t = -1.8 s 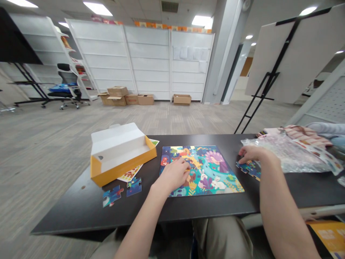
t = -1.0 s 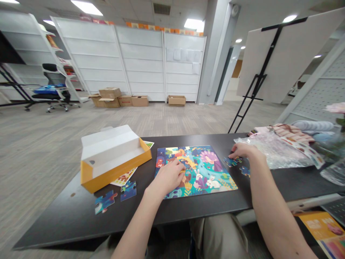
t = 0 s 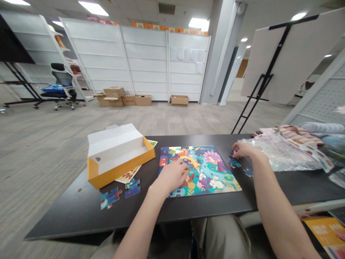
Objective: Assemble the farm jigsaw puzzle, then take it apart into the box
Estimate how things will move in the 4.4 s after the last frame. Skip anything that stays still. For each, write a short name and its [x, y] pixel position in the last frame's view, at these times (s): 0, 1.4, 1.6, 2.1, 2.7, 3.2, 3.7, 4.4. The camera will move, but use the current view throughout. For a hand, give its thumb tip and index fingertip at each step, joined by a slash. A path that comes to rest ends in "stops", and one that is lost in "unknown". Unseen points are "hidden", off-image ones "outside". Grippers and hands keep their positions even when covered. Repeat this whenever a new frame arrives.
blue-teal jigsaw piece: [234, 164] [192, 162] [192, 162] [193, 162] [199, 149] [195, 152] stops
right hand: [234, 157]/[232, 151] [193, 162]/[191, 158] [193, 162]/[190, 159] [194, 159]/[191, 159] [201, 146]/[199, 143] [198, 153]/[194, 145] [194, 150]/[197, 152] [195, 153]/[194, 148]

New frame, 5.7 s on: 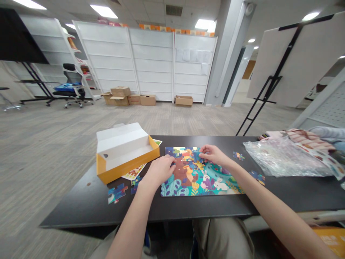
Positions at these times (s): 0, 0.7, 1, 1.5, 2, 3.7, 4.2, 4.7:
blue-teal jigsaw piece: [197, 155] [200, 153] [197, 150] [195, 150] [193, 150] [191, 150] [191, 150] hidden
blue and orange jigsaw piece: [239, 156] [239, 156] [239, 156] [239, 156] [239, 156] hidden [222, 145] [194, 155]
right hand: [198, 156]/[201, 153] [200, 152]/[203, 150] [198, 147]/[198, 146] [198, 148]/[198, 147] [193, 147]/[194, 148] unknown

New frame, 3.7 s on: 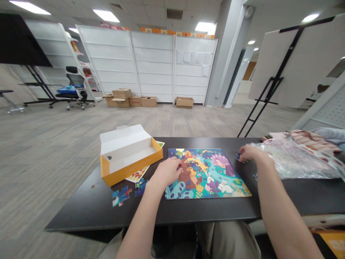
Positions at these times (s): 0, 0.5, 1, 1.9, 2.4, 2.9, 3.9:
blue and orange jigsaw piece: hidden [226, 146] [198, 157] [202, 157] [201, 156] [196, 159] [199, 164]

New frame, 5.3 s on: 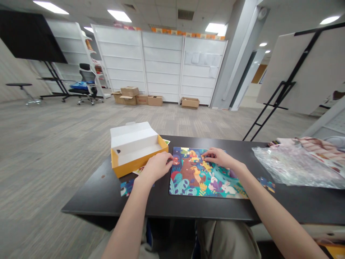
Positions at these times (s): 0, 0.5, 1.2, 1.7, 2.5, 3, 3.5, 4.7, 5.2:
dark blue jigsaw piece with green patch: [147, 181] [147, 181] [148, 178] [181, 158] [196, 163] [193, 156] [186, 150] [185, 151] [183, 151]
left hand: [172, 161]/[174, 161] [130, 149]/[130, 145] [148, 184]/[150, 174] [184, 164]/[186, 158] [195, 168]/[199, 159] [183, 161]/[186, 160] [177, 170]/[177, 168] [146, 172]/[147, 171] [130, 192]/[130, 182]
right hand: [204, 159]/[202, 158] [204, 158]/[202, 157] [205, 157]/[204, 157] [203, 153]/[202, 157] [197, 161]/[194, 155] [196, 159]/[195, 155] [187, 149]/[187, 146] [187, 152]/[185, 152] [187, 152]/[185, 151]

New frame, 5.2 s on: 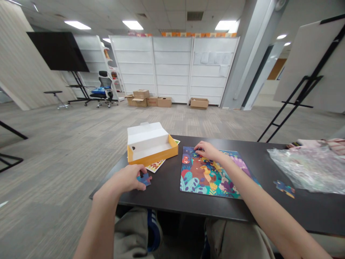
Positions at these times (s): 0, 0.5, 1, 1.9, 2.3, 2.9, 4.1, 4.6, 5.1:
blue jigsaw piece with red patch: [144, 178] [191, 153] [214, 155] [215, 161] [214, 157] [205, 157] stops
left hand: [144, 186]/[144, 177] [193, 160]/[190, 160] [208, 157]/[207, 162] [199, 166]/[201, 167] [195, 165]/[197, 166] [195, 165]/[198, 167] [197, 164]/[199, 156] [198, 163]/[199, 159] [198, 162]/[199, 161]
right hand: [197, 151]/[194, 151] [203, 141]/[200, 142] [218, 156]/[217, 154] [216, 167]/[214, 163] [214, 160]/[214, 157] [209, 156]/[205, 154] [207, 152]/[206, 151] [206, 155]/[202, 149] [205, 156]/[202, 150]

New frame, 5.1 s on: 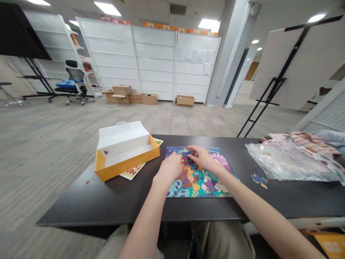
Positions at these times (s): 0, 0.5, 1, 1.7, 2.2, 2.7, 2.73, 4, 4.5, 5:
blue jigsaw piece with yellow patch: [259, 181] [259, 181] [259, 181] [259, 181] [259, 181] [259, 181] [259, 181] [259, 181] [260, 181] [253, 172]
blue jigsaw piece with red patch: [187, 155] [188, 155] [195, 147] [195, 152] [194, 153] [198, 161] [197, 161] [199, 160] hidden hidden
left hand: [181, 163]/[182, 161] [181, 163]/[182, 161] [181, 163]/[182, 162] [178, 166]/[177, 163] [179, 167]/[178, 163] [179, 167]/[178, 165] [179, 167]/[178, 165] [192, 171]/[192, 170] [196, 174]/[197, 171] [174, 164]/[174, 161]
right hand: [189, 156]/[185, 150] [192, 154]/[186, 149] [199, 147]/[194, 142] [197, 151]/[194, 145] [195, 152]/[195, 150] [202, 162]/[197, 157] [202, 163]/[197, 158] [203, 161]/[202, 162] [256, 176]/[253, 170] [255, 172]/[256, 171]

